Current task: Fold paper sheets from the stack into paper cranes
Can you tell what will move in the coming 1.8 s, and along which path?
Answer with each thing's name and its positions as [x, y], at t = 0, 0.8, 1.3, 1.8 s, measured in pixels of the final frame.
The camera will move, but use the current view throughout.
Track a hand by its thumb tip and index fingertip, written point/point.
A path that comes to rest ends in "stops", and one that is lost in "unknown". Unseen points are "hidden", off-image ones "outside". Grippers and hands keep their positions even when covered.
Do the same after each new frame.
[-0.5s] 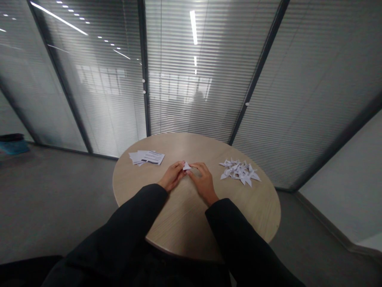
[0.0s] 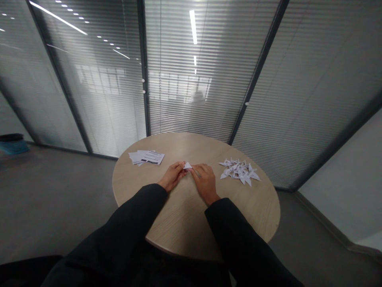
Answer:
left hand: [186, 163]/[186, 166] [192, 168]/[191, 166] stops

